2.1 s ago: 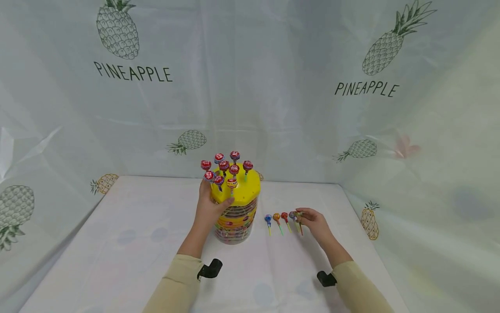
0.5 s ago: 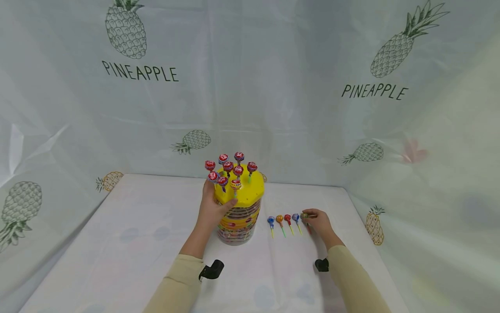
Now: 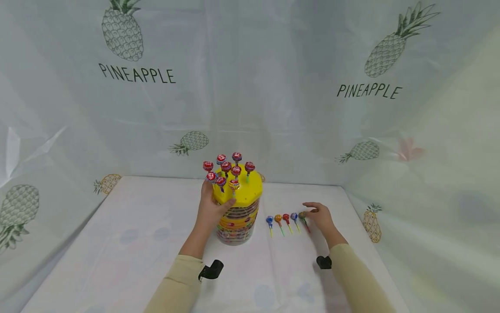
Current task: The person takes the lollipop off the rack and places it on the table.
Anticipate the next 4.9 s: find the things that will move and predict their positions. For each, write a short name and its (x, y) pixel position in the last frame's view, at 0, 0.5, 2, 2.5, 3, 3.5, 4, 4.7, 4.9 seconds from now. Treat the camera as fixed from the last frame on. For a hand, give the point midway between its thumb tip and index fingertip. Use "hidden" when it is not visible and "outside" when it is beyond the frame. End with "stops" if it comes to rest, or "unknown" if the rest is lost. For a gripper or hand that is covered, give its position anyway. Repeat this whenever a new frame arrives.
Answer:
dark red lollipop with green stick: (249, 167) (249, 167) (254, 163) (274, 174) (295, 188) (308, 205) (314, 212) stops
right hand: (306, 210) (291, 191) (253, 172) (274, 182) (296, 195) (308, 209) (316, 216) stops

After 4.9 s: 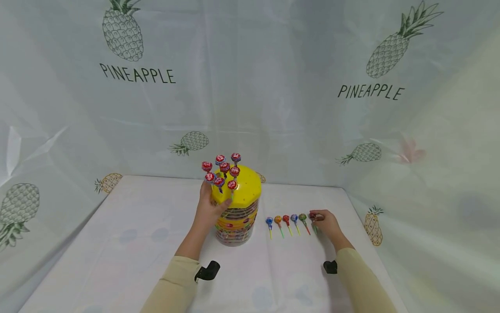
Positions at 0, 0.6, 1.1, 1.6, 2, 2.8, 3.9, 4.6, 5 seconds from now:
orange lollipop with green stick: (232, 185) (232, 185) (232, 185) (232, 185) (232, 185) (231, 186) (266, 189) (300, 202) (314, 207)
right hand: (315, 221) (315, 219) (309, 201) (285, 190) (263, 188) (233, 188) (270, 190) (303, 204) (316, 210)

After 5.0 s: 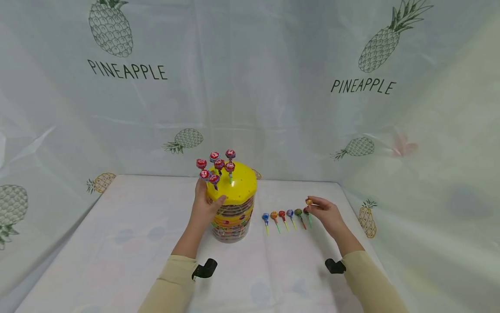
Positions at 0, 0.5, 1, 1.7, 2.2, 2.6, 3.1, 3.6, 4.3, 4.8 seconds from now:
orange lollipop with green stick: (309, 203) (314, 209) stops
purple lollipop with green stick: (230, 155) (230, 155) (230, 155) (230, 155) (230, 155) (230, 155) (230, 155) (230, 155) (227, 156) (239, 149)
right hand: (311, 205) (317, 211) (319, 214) (317, 214) (317, 203) (304, 189) (273, 175) (240, 165) (231, 155) (242, 147)

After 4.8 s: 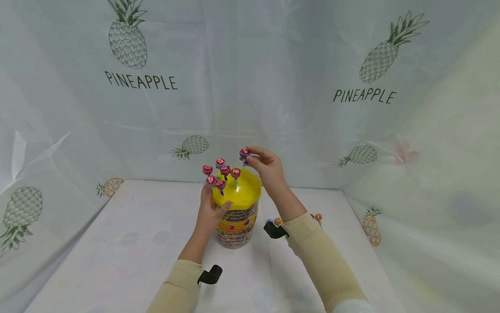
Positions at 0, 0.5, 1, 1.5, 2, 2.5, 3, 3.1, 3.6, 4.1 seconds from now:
purple lollipop with green stick: (245, 155) (268, 174) (275, 199) (275, 219) (275, 231) (274, 241) stops
right hand: (247, 153) (270, 174) (278, 199) (277, 221) (276, 235) (274, 245) (274, 247) (274, 247) (276, 239) (268, 208)

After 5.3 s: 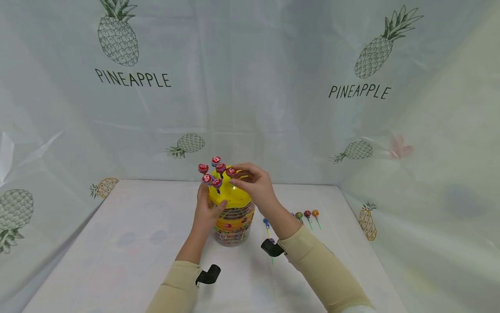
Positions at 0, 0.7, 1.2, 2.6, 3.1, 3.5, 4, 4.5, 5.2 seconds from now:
dark red lollipop with green stick: (231, 172) (238, 168) (254, 176) (282, 224) (283, 238) stops
right hand: (231, 175) (235, 168) (254, 176) (282, 227) (284, 242) (283, 244) (283, 244) (284, 221) (256, 185)

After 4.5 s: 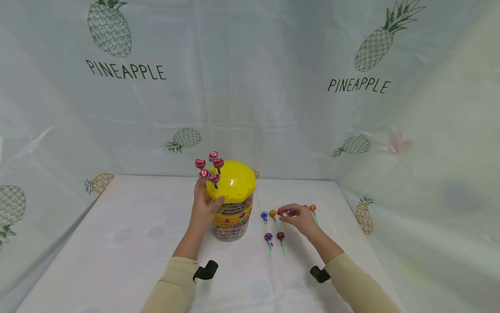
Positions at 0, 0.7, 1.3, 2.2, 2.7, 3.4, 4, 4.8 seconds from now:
red lollipop with yellow stick: (218, 163) (218, 163) (218, 163) (217, 173) (228, 165) (266, 187) (282, 214) (293, 230)
lollipop tub with yellow rack lid: (230, 201) (230, 201) (227, 204) (222, 209) stops
left hand: (216, 184) (215, 184) (214, 188) (214, 201) (208, 204) (193, 205) (201, 191) (210, 189)
right hand: (282, 217) (254, 181) (231, 176) (216, 174) (229, 166) (268, 187) (284, 216) (295, 232)

